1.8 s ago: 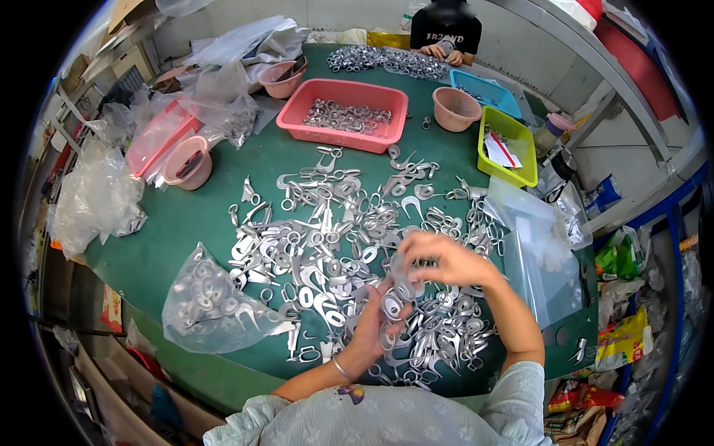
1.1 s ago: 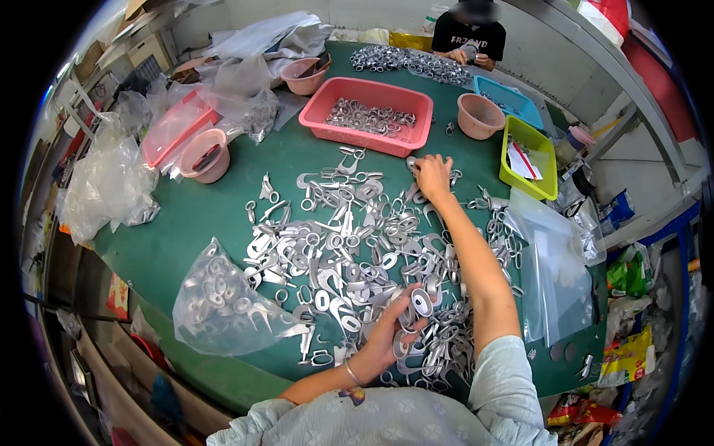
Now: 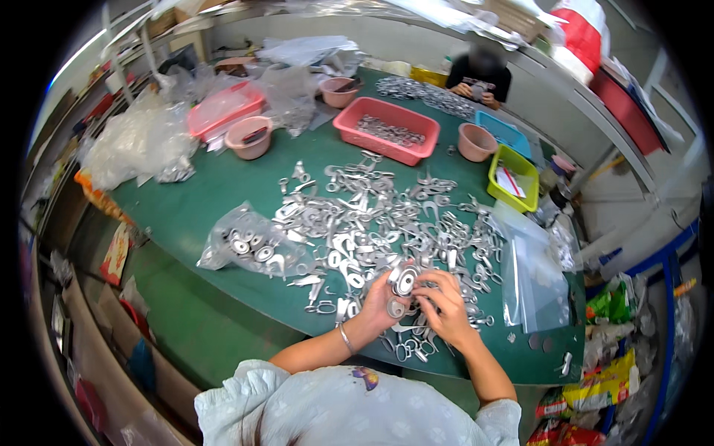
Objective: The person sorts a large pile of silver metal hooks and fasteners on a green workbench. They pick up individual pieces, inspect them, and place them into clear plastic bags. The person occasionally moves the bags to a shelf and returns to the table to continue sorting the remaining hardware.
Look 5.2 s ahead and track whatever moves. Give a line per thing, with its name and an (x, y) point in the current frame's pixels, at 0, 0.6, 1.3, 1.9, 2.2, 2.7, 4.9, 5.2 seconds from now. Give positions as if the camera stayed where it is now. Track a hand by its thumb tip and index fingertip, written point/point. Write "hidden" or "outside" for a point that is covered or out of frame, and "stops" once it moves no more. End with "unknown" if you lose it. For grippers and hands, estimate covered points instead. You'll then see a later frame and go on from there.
handful of oval metal parts: (402, 288) (304, 278) (250, 231) hidden hidden hidden hidden hidden
left hand: (393, 269)/(411, 262) (284, 260)/(291, 245) (223, 225)/(231, 217) (270, 237)/(251, 227) (286, 248)/(275, 232) (292, 254)/(273, 237) (398, 342)/(402, 335) (399, 334)/(401, 325)
right hand: (421, 300)/(419, 292) (448, 301)/(447, 292) (438, 311)/(436, 300) (473, 251)/(473, 245) (481, 211)/(486, 196) (490, 201)/(492, 201) (452, 282)/(459, 274) (474, 297)/(487, 280)

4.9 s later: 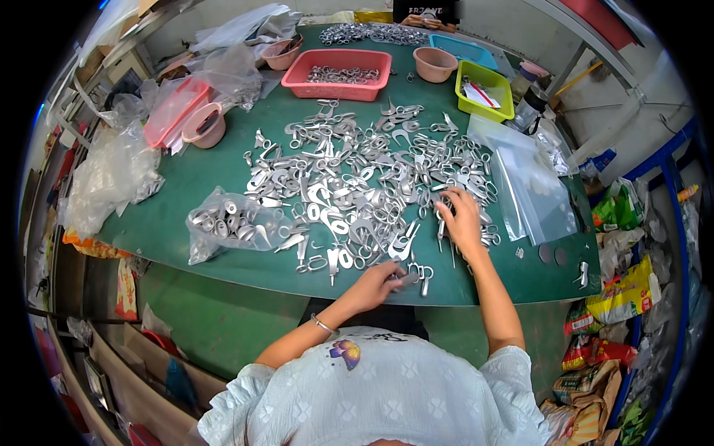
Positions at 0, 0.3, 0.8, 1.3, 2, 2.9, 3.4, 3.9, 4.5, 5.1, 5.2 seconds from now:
flat silver metal piece: (404, 279) (401, 268) (397, 270) (395, 270) (392, 271) (395, 275) (397, 277) (398, 277) (397, 274) (392, 269) (383, 263)
small bunch of oval metal parts: hidden hidden hidden hidden (510, 222) (511, 227) (504, 239) (488, 236) (466, 233) (449, 251) (453, 255)
left hand: (398, 282)/(401, 274) (397, 273)/(398, 264) (393, 275)/(396, 266) (390, 275)/(393, 266) (390, 276)/(394, 267) (392, 278)/(396, 269) (393, 279)/(398, 270) (395, 279)/(400, 270) (393, 276)/(396, 267) (386, 266)/(390, 259) (379, 259)/(384, 252)
right hand: (439, 206)/(444, 196) (467, 217)/(476, 197) (439, 255)/(448, 230) (422, 229)/(426, 223) (497, 218)/(503, 214) (514, 220)/(509, 211) (509, 224)/(501, 221) (439, 246)/(441, 217) (458, 240)/(452, 216) (442, 257)/(431, 235) (444, 261)/(433, 241)

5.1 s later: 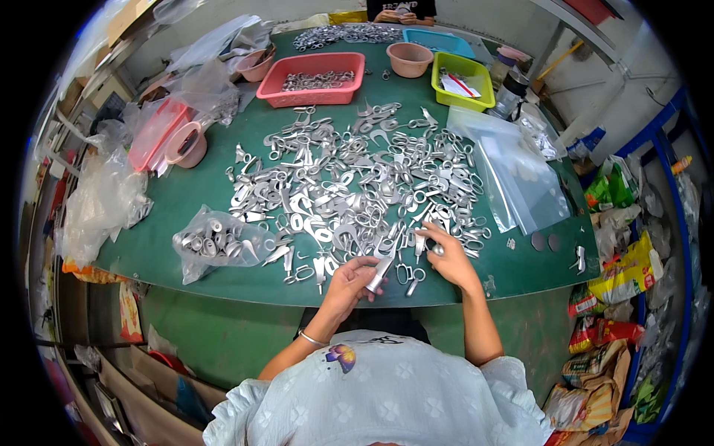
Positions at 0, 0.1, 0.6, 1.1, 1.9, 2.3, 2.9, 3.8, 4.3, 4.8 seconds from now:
flat silver metal piece: (379, 273) (370, 268) (345, 259) (366, 288) (329, 258) (335, 266) stops
small bunch of oval metal parts: (437, 249) (441, 254) (430, 279) (418, 253) (400, 260) (394, 239) (384, 207) (351, 202) hidden hidden
left hand: (372, 270)/(377, 262) (365, 264)/(370, 256) (349, 269)/(347, 247) (365, 296)/(372, 279) (333, 265)/(332, 249) (338, 271)/(339, 254) (337, 272)/(337, 255) stops
right hand: (430, 256)/(418, 234) (432, 260)/(420, 241) (420, 286)/(409, 282) (410, 258)/(401, 256) (387, 258)/(378, 252) (363, 204)/(361, 193) (383, 193)/(375, 193) (349, 206)/(342, 197) (359, 212)/(346, 196) (364, 211)/(356, 200)

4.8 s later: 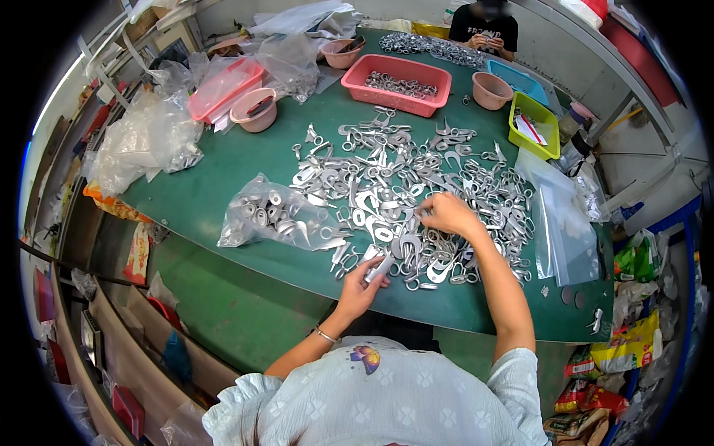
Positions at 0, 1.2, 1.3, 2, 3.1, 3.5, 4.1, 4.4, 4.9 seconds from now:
flat silver metal piece: (379, 269) (386, 271) (383, 271) (378, 278) (190, 150) (145, 113) hidden hidden hidden
left hand: (382, 276)/(383, 259) (387, 276)/(388, 259) (387, 277)/(388, 259) (385, 280)/(388, 267) (183, 157)/(181, 146) (145, 120)/(141, 110) (153, 114)/(150, 106) (211, 150)/(210, 127) (279, 261)/(279, 227)
right hand: (425, 225)/(419, 212) (387, 205)/(367, 209) (368, 210)/(348, 213) (319, 246)/(305, 232) (391, 284)/(388, 279) (391, 292)/(390, 279) (384, 295)/(384, 281) (384, 292)/(384, 278) (413, 278)/(416, 253)

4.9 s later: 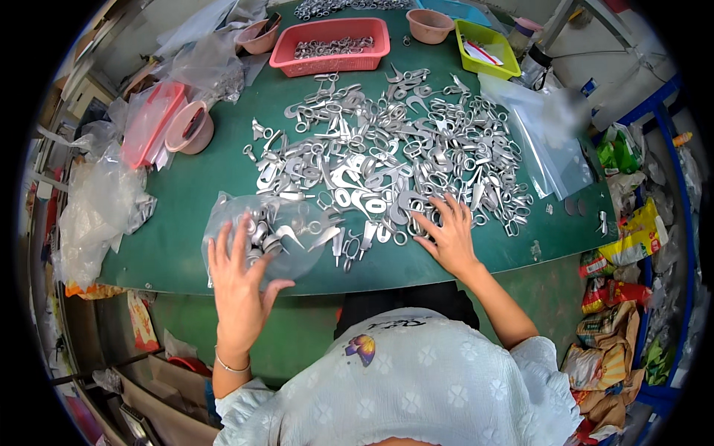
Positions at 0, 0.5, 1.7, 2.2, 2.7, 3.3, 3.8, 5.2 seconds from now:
clear plastic bag of oval metal parts: (266, 236) (210, 225) (194, 202) stops
empty clear plastic bag: (544, 139) (544, 139) (544, 139) (544, 139) (544, 139) (544, 139) (544, 139) (569, 151)
left hand: (281, 282)/(266, 248) (143, 207)/(143, 207) (297, 178)/(295, 153) (391, 216)/(412, 192) (367, 230)/(381, 201) (350, 230)/(357, 207) (351, 224)/(353, 203) (392, 241)/(371, 203)
right hand: (420, 238)/(416, 214) (423, 229)/(429, 200) (387, 268)/(385, 242) (482, 206)/(501, 186) (459, 237)/(468, 219) (502, 183)/(506, 176) (511, 182)/(515, 172) (587, 177)/(576, 167)

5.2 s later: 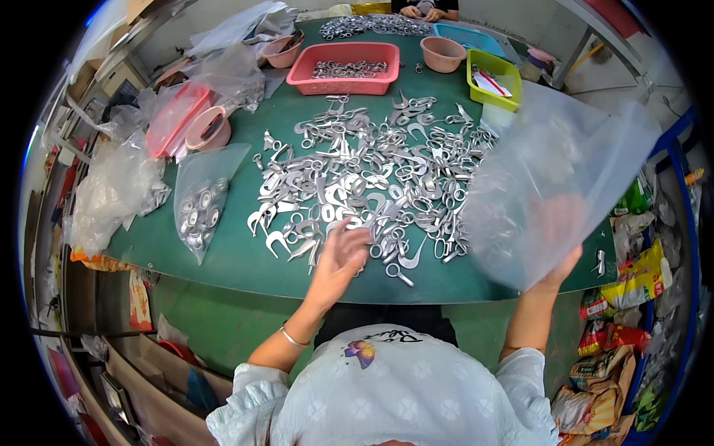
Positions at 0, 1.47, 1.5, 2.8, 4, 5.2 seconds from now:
empty clear plastic bag: (552, 184) (241, 247) (249, 249) (236, 312) (246, 257) (247, 259)
metal ring with stem: (398, 274) (398, 274) (398, 274) (398, 274) (398, 274) (397, 252)
left hand: (367, 256)/(356, 219) (168, 293)/(189, 318) (179, 283)/(198, 307) (293, 352)/(279, 356) (244, 270)/(244, 260) (248, 266)/(249, 258)
right hand: (570, 212)/(558, 200) (336, 238)/(285, 248) (351, 233)/(295, 242) (281, 371)/(257, 348) (420, 270)/(419, 256) (402, 246)/(414, 248)

